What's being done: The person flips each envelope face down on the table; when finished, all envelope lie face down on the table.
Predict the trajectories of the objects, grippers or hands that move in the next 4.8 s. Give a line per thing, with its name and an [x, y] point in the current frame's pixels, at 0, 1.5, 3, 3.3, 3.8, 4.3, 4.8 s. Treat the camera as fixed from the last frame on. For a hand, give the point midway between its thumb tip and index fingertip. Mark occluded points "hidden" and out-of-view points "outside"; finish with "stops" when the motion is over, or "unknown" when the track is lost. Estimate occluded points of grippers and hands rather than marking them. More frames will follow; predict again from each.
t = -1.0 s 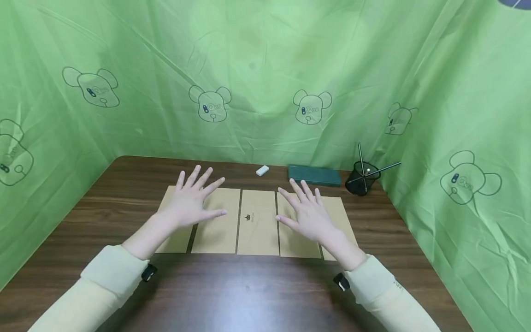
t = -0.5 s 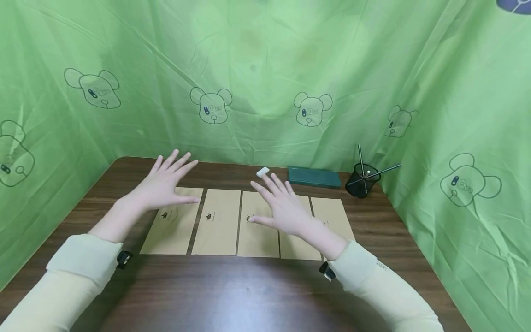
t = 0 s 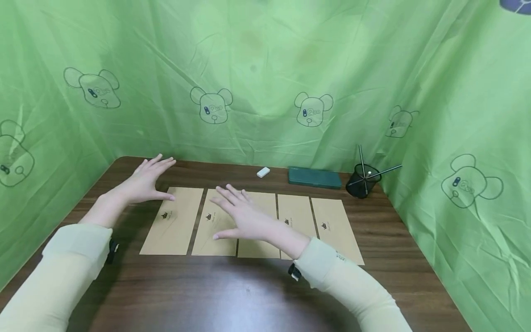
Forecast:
brown paper envelope: [173, 220] [173, 220] [174, 214] [177, 209] stops
left hand: [171, 180] [165, 197] [164, 185] [165, 179] [168, 172] [174, 172] [169, 181]
right hand: [208, 218] [192, 242] [181, 234] [174, 226] [172, 214] [176, 224] [180, 230]

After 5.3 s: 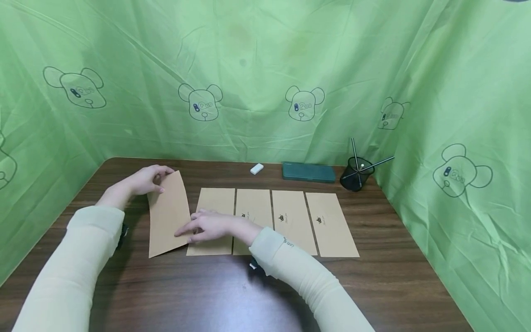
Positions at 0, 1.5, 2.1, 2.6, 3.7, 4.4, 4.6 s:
left hand: [165, 182] [172, 188] [185, 184] [199, 190] [202, 199] [202, 194] [201, 192]

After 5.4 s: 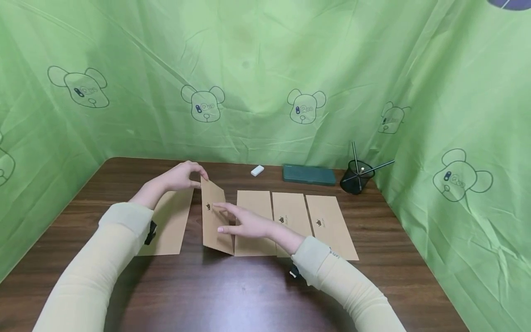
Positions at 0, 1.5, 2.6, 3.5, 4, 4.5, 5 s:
brown paper envelope: [217, 216] [215, 202] [210, 217] stops
left hand: [201, 183] [211, 167] [206, 193] [208, 198] [217, 191] [235, 194] [242, 200]
right hand: [213, 218] [222, 208] [223, 226] [222, 230] [232, 222] [253, 227] [262, 236]

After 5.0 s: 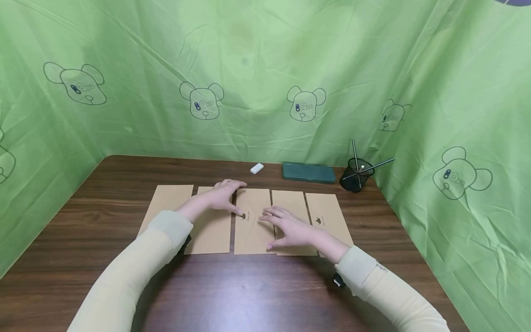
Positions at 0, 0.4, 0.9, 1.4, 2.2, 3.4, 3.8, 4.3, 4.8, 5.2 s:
brown paper envelope: [254, 220] [254, 220] [254, 221] [255, 221] [257, 219] [264, 207] [263, 205] [258, 210] [255, 217] [253, 221]
left hand: [242, 199] [241, 200] [242, 200] [243, 198] [241, 188] [258, 169] [247, 176] [243, 187] [241, 200] [239, 201]

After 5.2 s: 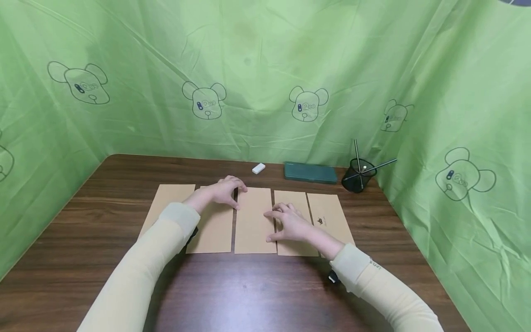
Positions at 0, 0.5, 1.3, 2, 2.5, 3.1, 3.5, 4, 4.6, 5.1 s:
brown paper envelope: [295, 222] [295, 222] [295, 222] [295, 223] [296, 223] [302, 223] [303, 220] [305, 212] [308, 216] [298, 222]
left hand: [241, 200] [250, 198] [275, 200] [277, 204] [276, 196] [279, 193] [284, 186] [292, 176] [283, 206] [277, 217]
right hand: [264, 228] [275, 226] [306, 236] [309, 238] [309, 237] [300, 220] [297, 209] [305, 201] [313, 204] [306, 213]

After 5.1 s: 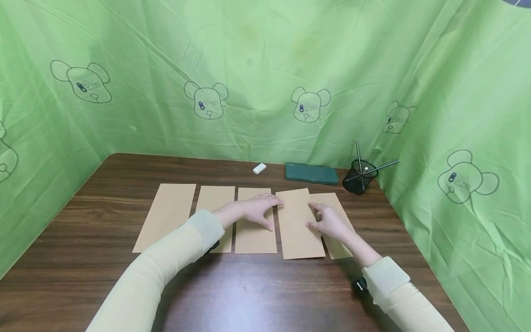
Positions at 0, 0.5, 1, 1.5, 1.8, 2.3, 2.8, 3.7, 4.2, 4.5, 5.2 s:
left hand: [278, 218] [277, 217] [289, 220] [311, 229] [315, 230] [315, 231] [315, 226] [315, 214] [315, 212] [316, 205] [324, 201]
right hand: [307, 214] [306, 214] [325, 206] [330, 206] [331, 205] [334, 203] [339, 201] [335, 206] [328, 214] [325, 215] [330, 205]

